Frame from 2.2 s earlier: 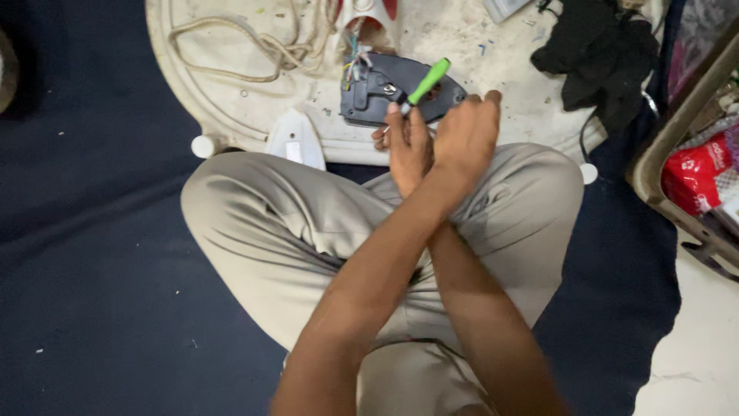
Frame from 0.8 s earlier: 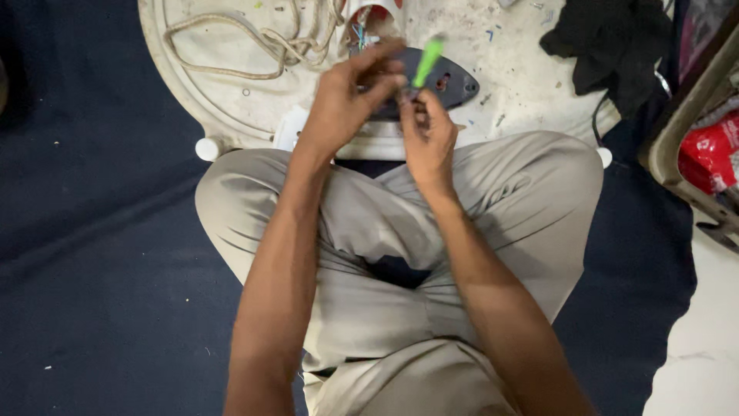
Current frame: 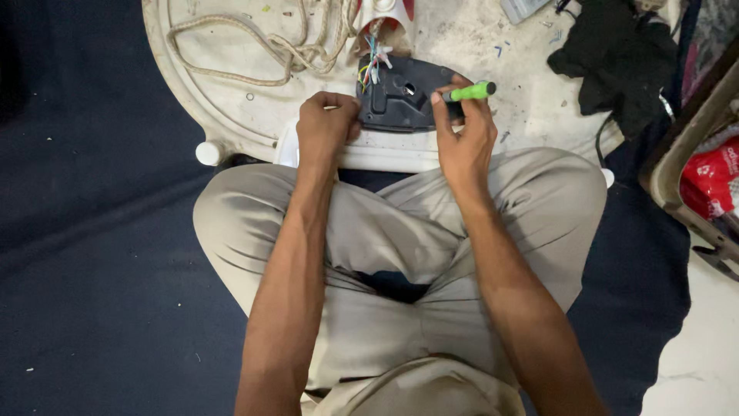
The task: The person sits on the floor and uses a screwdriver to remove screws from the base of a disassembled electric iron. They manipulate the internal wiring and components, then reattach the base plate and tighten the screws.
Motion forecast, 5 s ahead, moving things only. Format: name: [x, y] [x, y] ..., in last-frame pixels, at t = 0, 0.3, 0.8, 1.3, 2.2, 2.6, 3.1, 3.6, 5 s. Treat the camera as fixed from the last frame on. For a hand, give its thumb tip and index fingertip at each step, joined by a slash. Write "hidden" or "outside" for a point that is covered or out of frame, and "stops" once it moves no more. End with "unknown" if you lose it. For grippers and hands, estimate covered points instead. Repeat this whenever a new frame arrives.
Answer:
green-handled screwdriver: [465, 92] [485, 96] [491, 108] [502, 90] [450, 99] [438, 100] [446, 100] [451, 97] [468, 93]
black plastic iron base cover: [410, 95] [419, 93] [428, 80] [431, 68] [390, 28] [400, 25] [391, 21] [416, 14] [448, 51]
metal iron soleplate: hidden [415, 118] [415, 118] [415, 118] [408, 97] [414, 96] stops
left hand: [354, 103]/[351, 108] [365, 92]/[363, 99] [360, 79]/[366, 88] [394, 100]/[353, 55] [345, 70]/[329, 57] [346, 65]/[333, 48] [366, 38]/[342, 47] [388, 38]/[349, 41] [377, 67]/[368, 54]
right hand: [438, 97]/[443, 89] [446, 100]/[453, 93] [452, 99]/[453, 88] [456, 85]/[457, 69] [426, 99]/[424, 93] [421, 102]/[422, 97] [426, 100]/[426, 98] [426, 98]/[427, 94] [440, 88]/[437, 86]

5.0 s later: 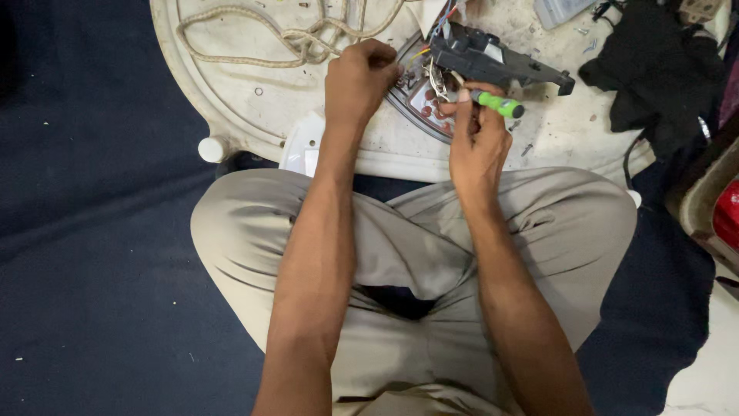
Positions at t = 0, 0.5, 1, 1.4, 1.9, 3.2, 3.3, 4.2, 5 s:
green-handled screwdriver: [494, 103] [505, 93] [462, 99] [378, 61] [423, 74] [409, 67] [410, 68] hidden hidden
metal iron soleplate: [434, 98] [449, 111] [468, 113] [450, 109] [459, 106] [457, 112] [459, 112] [427, 100] [426, 100]
left hand: [396, 67]/[388, 53] [396, 113]/[393, 103] [462, 126]/[475, 86] [392, 54]/[381, 42] [435, 86]/[430, 61] [422, 76]/[420, 53] [425, 78]/[421, 55] [443, 98]/[465, 59] [434, 102]/[451, 69]
right hand: [464, 96]/[460, 93] [460, 93]/[459, 93] [437, 120]/[450, 111] [437, 123]/[445, 96] [438, 124]/[450, 90] [478, 130]/[510, 103] [469, 132]/[487, 109] [443, 126]/[464, 85] [440, 125]/[458, 90]

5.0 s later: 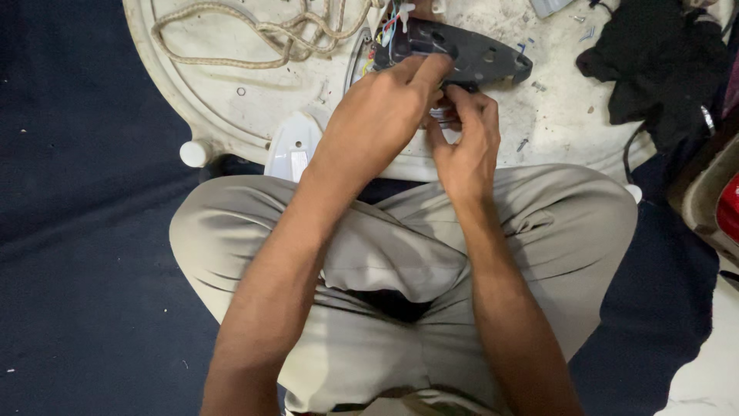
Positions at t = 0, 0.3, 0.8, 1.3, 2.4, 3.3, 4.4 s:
left hand: [422, 101]/[438, 65] [433, 89]/[433, 70] [428, 117]/[420, 117] [436, 110]/[427, 96] [429, 111]/[422, 108] [419, 121]/[416, 93] [433, 118]/[423, 119]
right hand: [432, 124]/[449, 86] [422, 127]/[438, 95] [423, 121]/[438, 93] [422, 117]/[438, 113] [412, 122]/[436, 103] [416, 115]/[437, 106] [424, 121]/[440, 106]

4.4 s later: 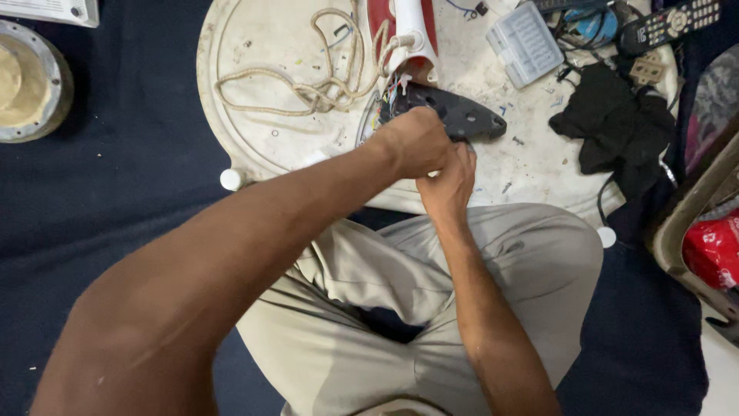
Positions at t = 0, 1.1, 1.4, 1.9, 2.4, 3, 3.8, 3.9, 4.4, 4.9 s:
left hand: [429, 161]/[421, 162] [440, 143]/[431, 126] [440, 159]/[438, 152] [436, 145]/[427, 130] [432, 152]/[432, 137] [433, 144]/[425, 140] [437, 146]/[435, 143] [440, 144]/[437, 139] [442, 148]/[436, 148] [436, 146]/[430, 133]
right hand: [421, 163]/[434, 152] [417, 160]/[433, 152] [417, 160]/[439, 139] [419, 160]/[433, 146] [417, 160]/[433, 152] [414, 160]/[431, 154] [418, 154]/[433, 142] [419, 152]/[432, 136] [418, 157]/[438, 141] [414, 159]/[430, 151]

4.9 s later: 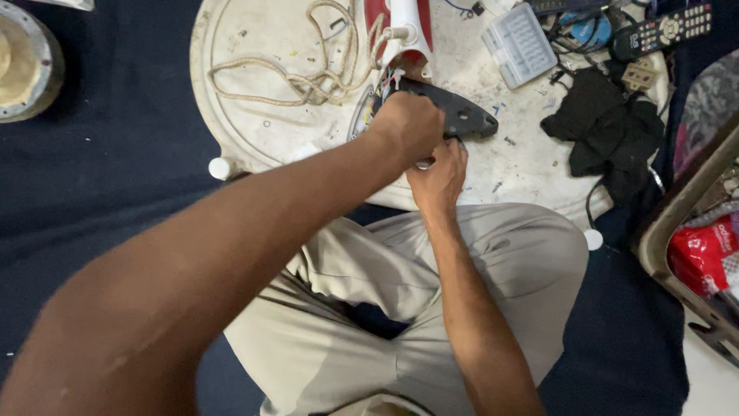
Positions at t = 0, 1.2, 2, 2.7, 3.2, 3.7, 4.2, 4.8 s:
left hand: [429, 142]/[424, 129] [418, 150]/[418, 136] [425, 145]/[419, 143] [420, 147]/[412, 142] [433, 140]/[426, 123] [418, 150]/[413, 131] [409, 151]/[399, 149] [411, 154]/[407, 145]

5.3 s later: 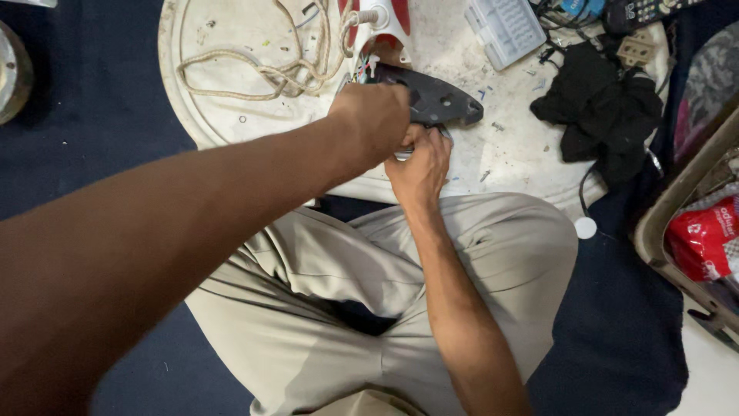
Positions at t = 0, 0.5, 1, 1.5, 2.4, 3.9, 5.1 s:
green-handled screwdriver: hidden hidden hidden hidden [368, 151] [345, 147] [345, 147]
left hand: [403, 136]/[383, 111] [371, 146]/[371, 141] [380, 148]/[381, 143] [387, 142]/[383, 141] [365, 143]/[355, 160] [356, 143]/[343, 140] [345, 145]/[343, 153]
right hand: [387, 147]/[402, 141] [386, 144]/[403, 137] [393, 146]/[404, 136] [398, 148]/[405, 137] [409, 147]/[410, 139] [426, 152]/[427, 137] [405, 135]/[407, 123]

